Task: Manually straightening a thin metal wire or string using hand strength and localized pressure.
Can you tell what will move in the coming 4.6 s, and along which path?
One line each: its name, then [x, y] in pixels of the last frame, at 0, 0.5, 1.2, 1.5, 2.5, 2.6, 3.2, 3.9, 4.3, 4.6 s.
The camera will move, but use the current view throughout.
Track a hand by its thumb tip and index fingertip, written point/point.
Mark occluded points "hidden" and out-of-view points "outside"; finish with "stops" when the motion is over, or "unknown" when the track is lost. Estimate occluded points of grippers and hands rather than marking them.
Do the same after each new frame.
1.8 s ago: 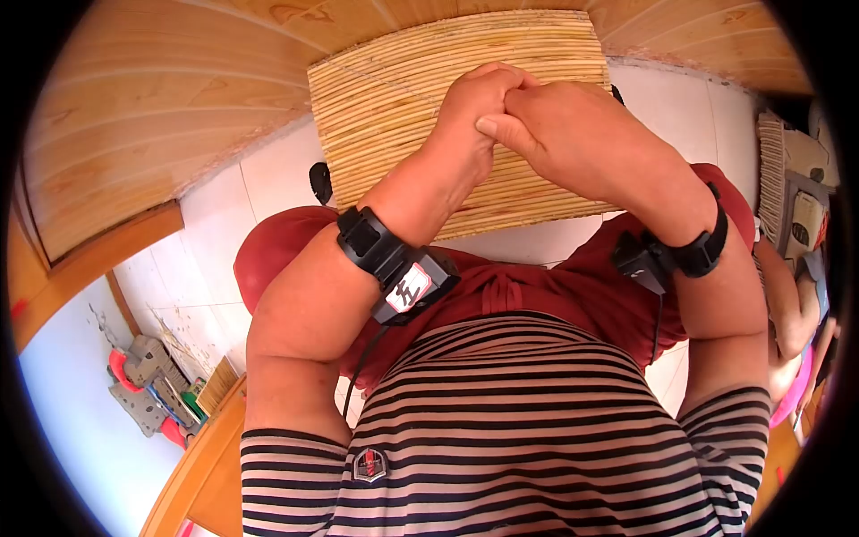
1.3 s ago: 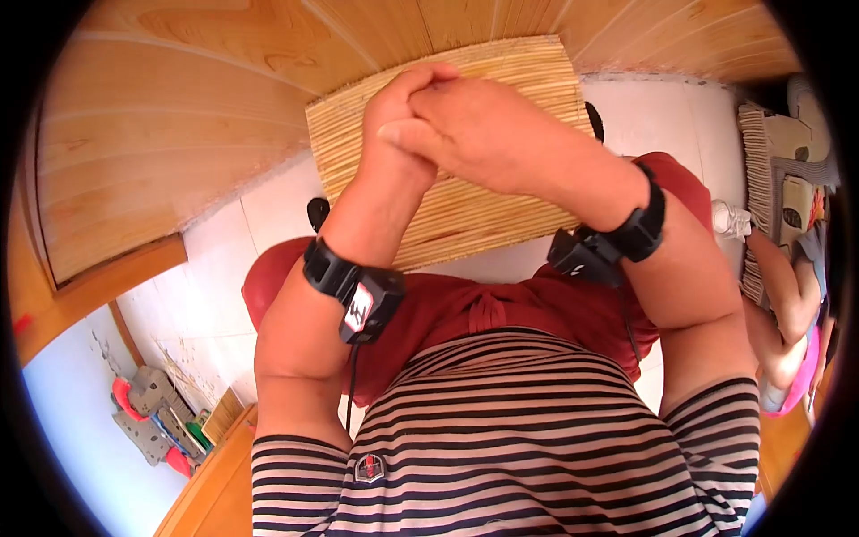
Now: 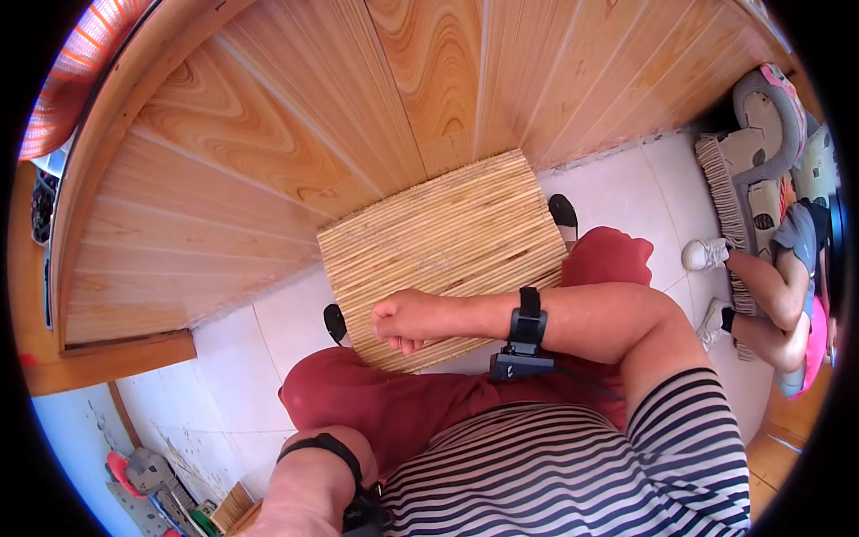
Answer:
blue and white twisted string: [436, 262] [436, 262] [436, 262] [436, 262] [408, 191] [411, 189] [415, 192] [423, 181] [426, 188] [426, 194]

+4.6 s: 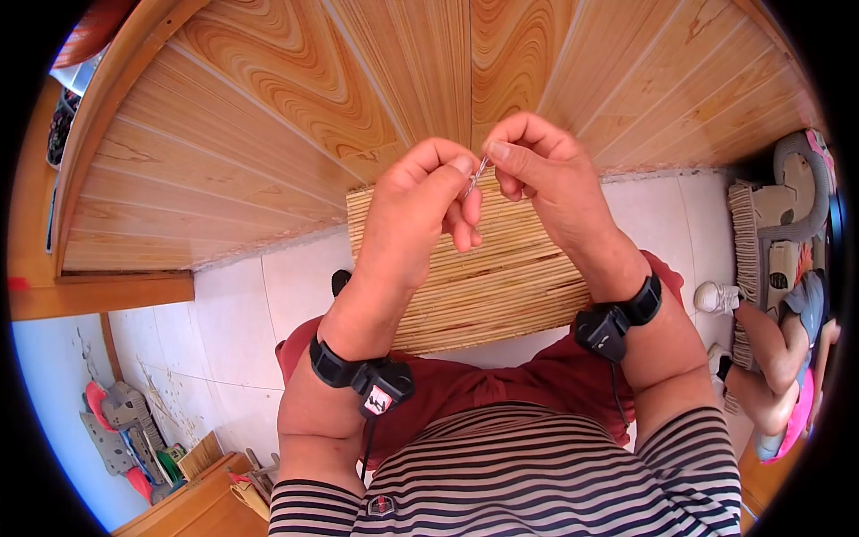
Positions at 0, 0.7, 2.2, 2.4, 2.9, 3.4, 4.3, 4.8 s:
blue and white twisted string: [476, 175] [477, 152] [459, 153] [462, 154] [482, 145] [483, 152] [537, 457] [455, 368]
left hand: [463, 154]/[476, 168] [469, 156]/[473, 166] [454, 153]/[455, 157] [453, 153]/[453, 157] [449, 157]/[446, 165] [429, 153]/[428, 150] [506, 497]/[508, 515] [379, 329]/[428, 236]
right hand: [496, 141]/[491, 145] [503, 125]/[489, 146] [467, 172]/[457, 169] [467, 179]/[463, 189] [540, 119]/[521, 126] [564, 109]/[553, 112] [593, 259]/[586, 284] [584, 220]/[559, 248]

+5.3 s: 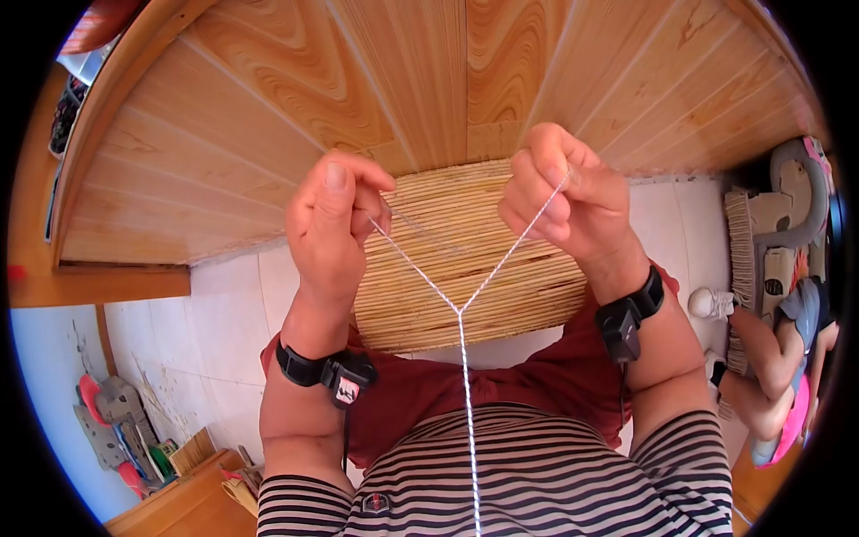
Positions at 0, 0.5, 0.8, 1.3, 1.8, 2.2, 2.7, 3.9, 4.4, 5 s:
blue and white twisted string: [460, 315] [489, 307] [484, 312] [505, 309] [529, 308] [558, 328] [571, 331] [482, 339] [494, 337] [499, 341]
left hand: [325, 163]/[382, 181] [342, 194]/[375, 202] [360, 196]/[370, 197] [377, 175]/[382, 180] [383, 174]/[383, 181] [400, 192]/[396, 198] [416, 194]/[412, 194] [445, 190]/[436, 191] [439, 189]/[429, 189] [434, 195]/[428, 195]
right hand: [579, 159]/[566, 179] [593, 133]/[583, 151] [581, 128]/[574, 138] [578, 114]/[572, 114] [598, 112]/[590, 111] [605, 111]/[595, 107] [604, 110]/[592, 104] [559, 110]/[548, 106] [563, 109]/[552, 106] [551, 115]/[540, 113]

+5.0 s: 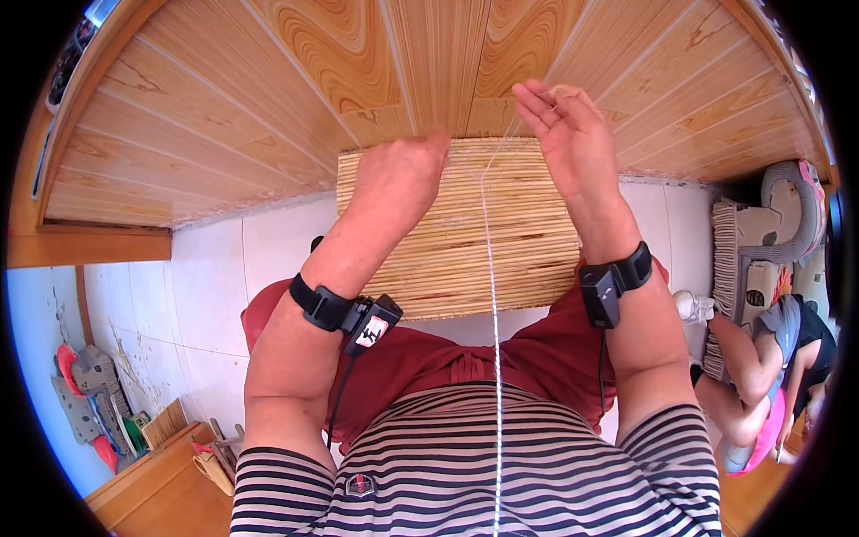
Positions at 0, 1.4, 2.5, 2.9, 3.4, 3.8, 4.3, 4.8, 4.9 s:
blue and white twisted string: [494, 306] [516, 317] [507, 323] [496, 325] stops
left hand: [439, 154]/[433, 154] [461, 179]/[451, 173] [468, 202]/[461, 195] [465, 206]/[456, 196] [464, 193]/[459, 183] [461, 186]/[455, 178] [450, 213]/[447, 195] [465, 201]/[449, 195] [471, 200]/[453, 198]
right hand: [562, 90]/[552, 85] [518, 107]/[509, 112] [490, 129]/[481, 135] [469, 149]/[464, 157] [468, 149]/[464, 156] [467, 148]/[467, 157] [462, 162]/[461, 166] stops

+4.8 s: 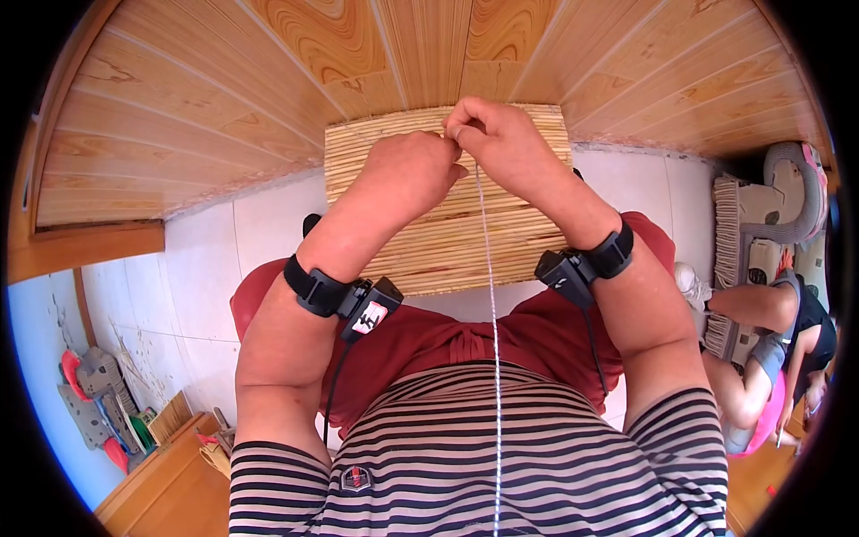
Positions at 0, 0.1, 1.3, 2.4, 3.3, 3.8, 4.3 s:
blue and white twisted string: [494, 306] [494, 306] [499, 329] [494, 323] [504, 339] stops
left hand: [457, 168]/[440, 162] [463, 166]/[444, 165] [476, 187]/[460, 190] [471, 179]/[453, 179] [465, 190]/[446, 188] [468, 197]/[445, 193] [462, 200]/[446, 194]
right hand: [455, 126]/[455, 129] [455, 126]/[456, 130] [468, 141]/[468, 140] [458, 132]/[461, 129] [468, 162]/[464, 150] [469, 168]/[461, 155] [467, 173]/[459, 157]

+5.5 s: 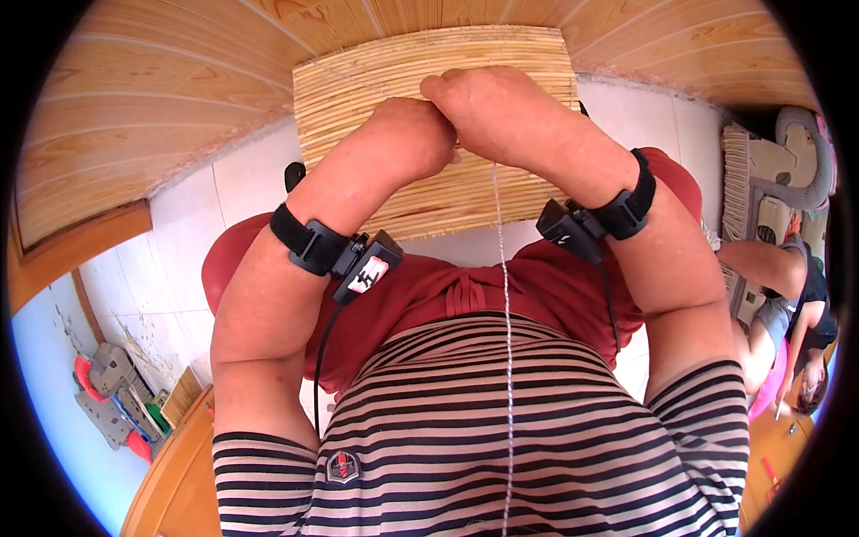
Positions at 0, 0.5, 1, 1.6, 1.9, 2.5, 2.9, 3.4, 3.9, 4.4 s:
blue and white twisted string: [507, 309] [516, 311] [521, 310] [519, 308] [523, 304] [517, 303] [512, 304] [509, 292] [444, 293] [460, 295]
left hand: [448, 148]/[438, 138] [457, 157]/[444, 147] [457, 161]/[445, 148] [452, 159]/[441, 149] [445, 143]/[439, 143] [444, 149]/[438, 150] [445, 154]/[444, 155] [442, 92]/[423, 94] outside [466, 1]/[462, 7]
right hand: [457, 113]/[448, 98] [471, 119]/[456, 108] [473, 120]/[455, 108] [473, 121]/[456, 110] [475, 112]/[460, 101] [466, 117]/[452, 106] [452, 129]/[446, 123] [452, 67]/[444, 54] [458, 35]/[438, 44] [432, 46]/[410, 50]

